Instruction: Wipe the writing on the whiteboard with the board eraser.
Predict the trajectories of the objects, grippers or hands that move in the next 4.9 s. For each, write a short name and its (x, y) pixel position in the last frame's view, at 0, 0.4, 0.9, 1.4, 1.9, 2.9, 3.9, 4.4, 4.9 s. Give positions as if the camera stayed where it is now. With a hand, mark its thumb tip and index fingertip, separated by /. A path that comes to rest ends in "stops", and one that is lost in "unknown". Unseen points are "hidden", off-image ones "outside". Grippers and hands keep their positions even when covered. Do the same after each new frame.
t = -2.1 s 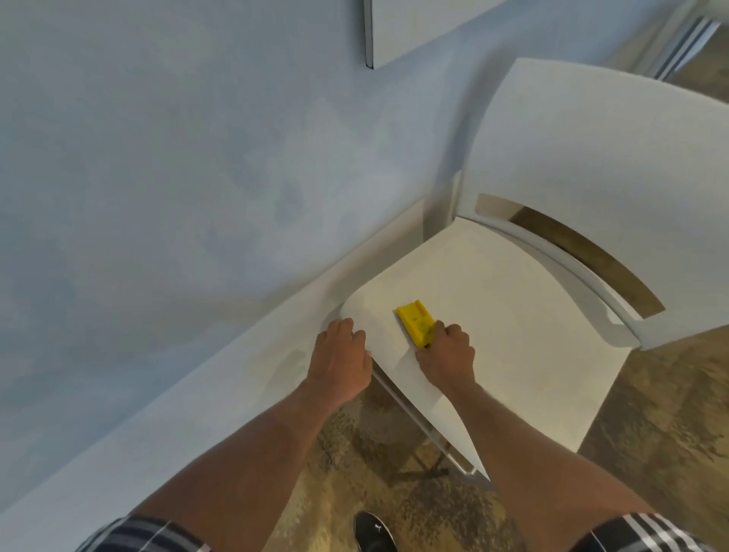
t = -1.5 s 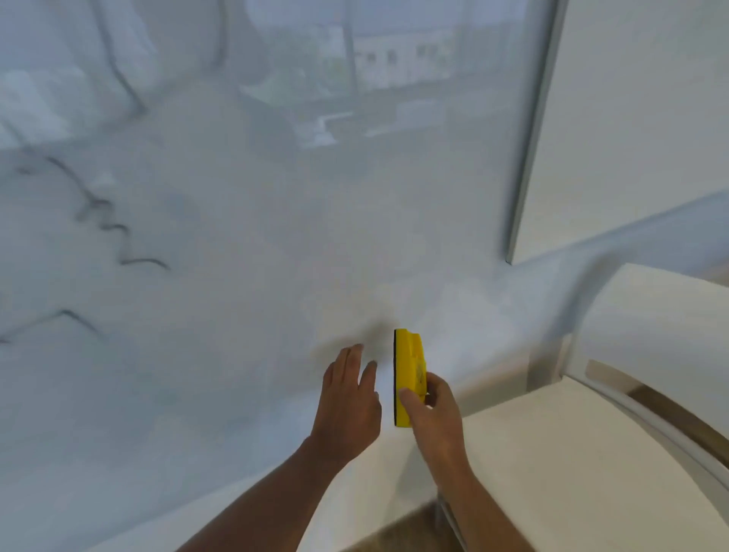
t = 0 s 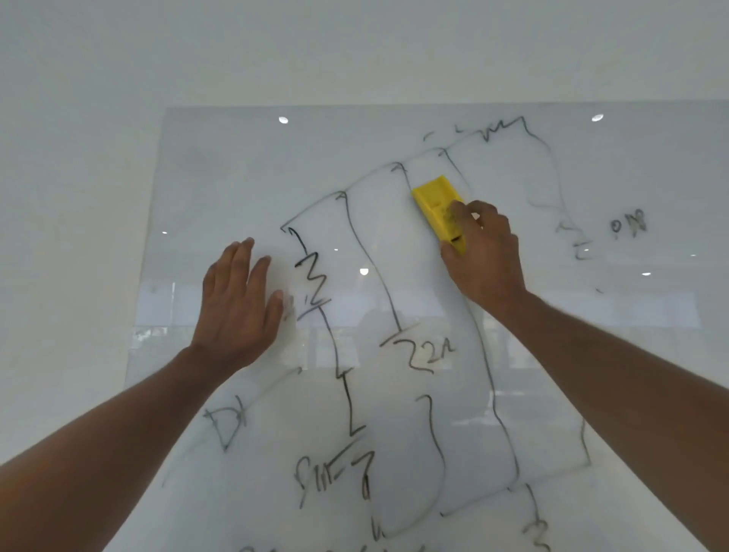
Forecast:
yellow board eraser: (445, 213) (361, 203) (471, 156) (369, 186) (307, 213) (452, 201) (485, 278) (543, 317) (556, 162)
left hand: (272, 293)/(258, 264) (239, 285)/(231, 261) (241, 286)/(233, 257) (229, 289)/(221, 261) (218, 291)/(219, 261) (222, 298)/(223, 265) (377, 263)/(363, 236) stops
right hand: (449, 241)/(463, 202) (383, 229)/(375, 194) (471, 184)/(481, 148) (373, 236)/(367, 202) (329, 240)/(318, 205) (453, 230)/(466, 194) (519, 302)/(499, 270) (580, 348)/(562, 315) (556, 188)/(566, 150)

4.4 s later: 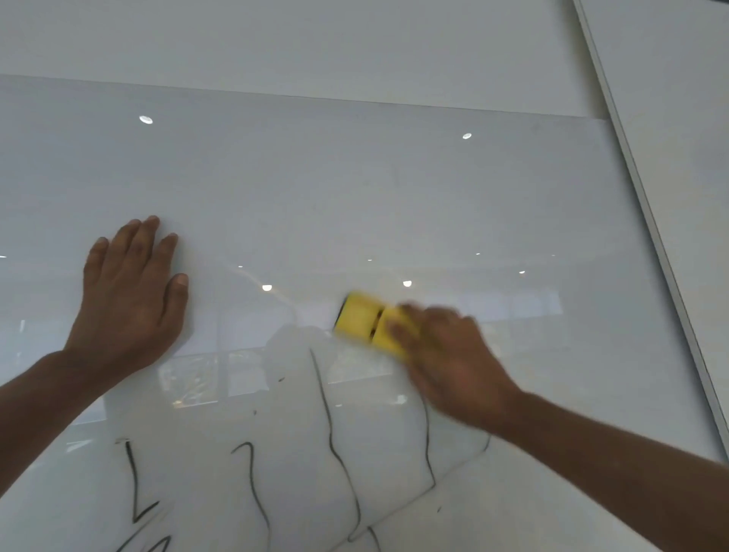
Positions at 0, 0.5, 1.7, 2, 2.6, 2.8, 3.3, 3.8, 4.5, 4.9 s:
yellow board eraser: (378, 326) (385, 157) (444, 172) (342, 319) (287, 418) (290, 373) (188, 468) outside outside outside
left hand: (175, 275)/(163, 239) (173, 278)/(161, 242) (171, 281)/(162, 246) (172, 282)/(162, 247) (167, 284)/(158, 247) (162, 293)/(155, 254) (63, 323)/(56, 279) outside outside outside
right hand: (415, 356)/(396, 321) (388, 186)/(395, 146) (444, 202)/(454, 167) (374, 366)/(353, 331) (330, 440)/(298, 417) (332, 362)/(313, 340) (249, 461)/(207, 444) (164, 549)/(116, 543) (26, 460)/(9, 404) outside

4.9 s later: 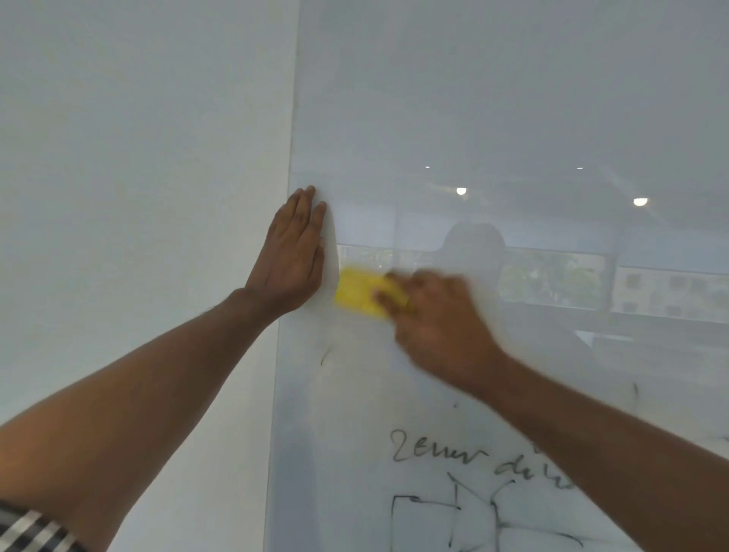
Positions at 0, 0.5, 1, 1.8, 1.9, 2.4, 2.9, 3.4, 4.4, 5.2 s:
yellow board eraser: (375, 295) (402, 314) (314, 227) (382, 379) (398, 436) (437, 362) (479, 329) (433, 535) (438, 374) (525, 510)
left hand: (311, 245)/(314, 208) (387, 314)/(398, 268) (304, 257)/(285, 215) (363, 398)/(358, 358) (375, 452)/(378, 412) (420, 376)/(415, 336) (417, 367)/(424, 315) (388, 287)/(387, 244) (385, 291)/(385, 251) (415, 293)/(407, 251)
right hand: (405, 323)/(383, 289) (399, 327)/(402, 280) (448, 273)/(455, 232) (452, 272)/(452, 250) (452, 275)/(452, 252) (441, 360)/(439, 282) (526, 340)/(503, 307) outside/(439, 541) (470, 405)/(454, 373) (569, 542)/(541, 512)

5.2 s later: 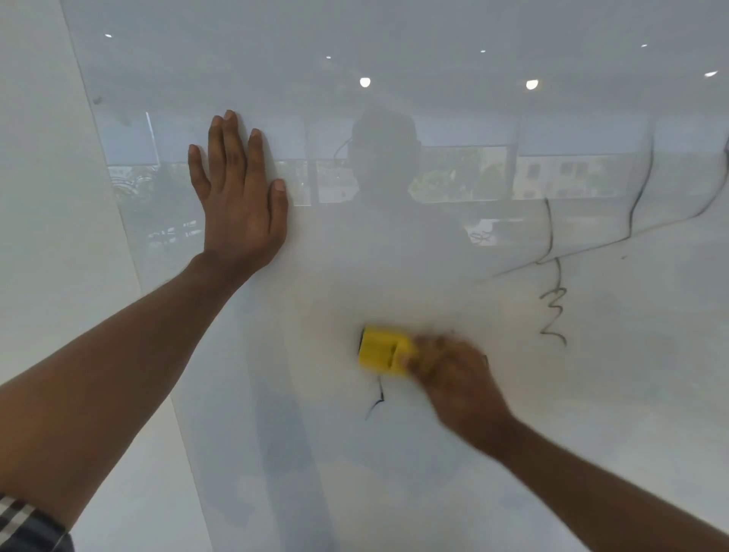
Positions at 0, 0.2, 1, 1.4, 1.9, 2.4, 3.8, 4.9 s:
yellow board eraser: (395, 353) (398, 423) (581, 215) (501, 383) (537, 361) (655, 167) outside (504, 180)
left hand: (269, 176)/(249, 127) (301, 172)/(285, 122) (369, 163)/(351, 112) (374, 162)/(357, 109) (418, 147)/(403, 94) (429, 139)/(415, 84) (416, 149)/(394, 90) (477, 182)/(482, 141)
right hand: (427, 366)/(406, 351) (429, 425)/(404, 418) (589, 252)/(598, 215) (533, 385)/(509, 373) (568, 356)/(551, 340) (648, 211)/(658, 176) outside (544, 179)/(568, 119)

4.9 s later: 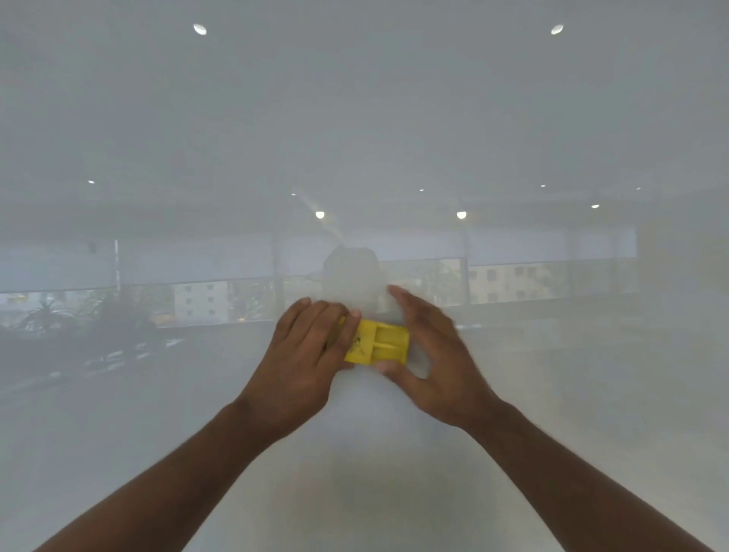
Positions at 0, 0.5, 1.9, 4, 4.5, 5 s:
yellow board eraser: (369, 343) (139, 146) (39, 65) hidden hidden outside
left hand: (345, 344)/(344, 309) (147, 184)/(102, 140) (64, 98)/(7, 58) (289, 229)/(278, 188) unknown
right hand: (397, 344)/(413, 291) (438, 334)/(438, 305) (437, 333)/(439, 304) unknown

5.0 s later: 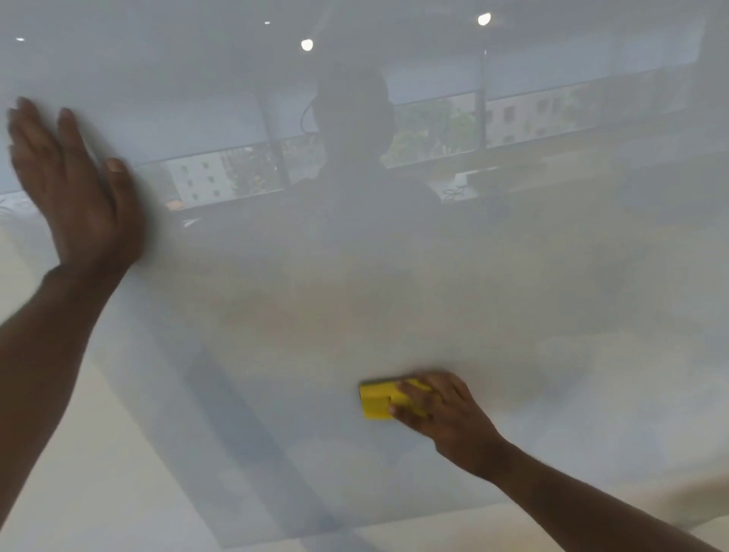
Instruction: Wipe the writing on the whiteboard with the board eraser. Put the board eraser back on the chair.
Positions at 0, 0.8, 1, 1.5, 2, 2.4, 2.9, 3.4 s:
yellow board eraser: (394, 398) (118, 34) (214, 286) (448, 357) (651, 421) outside outside outside
left hand: (103, 165)/(60, 119) (95, 196)/(39, 155) (100, 204)/(43, 163) (319, 321)/(285, 279) (568, 447)/(564, 410) outside/(707, 492) outside outside
right hand: (428, 406)/(392, 404) (209, 117)/(139, 72) (283, 296)/(231, 290) (491, 363)/(452, 356) (674, 470)/(663, 422) outside outside outside

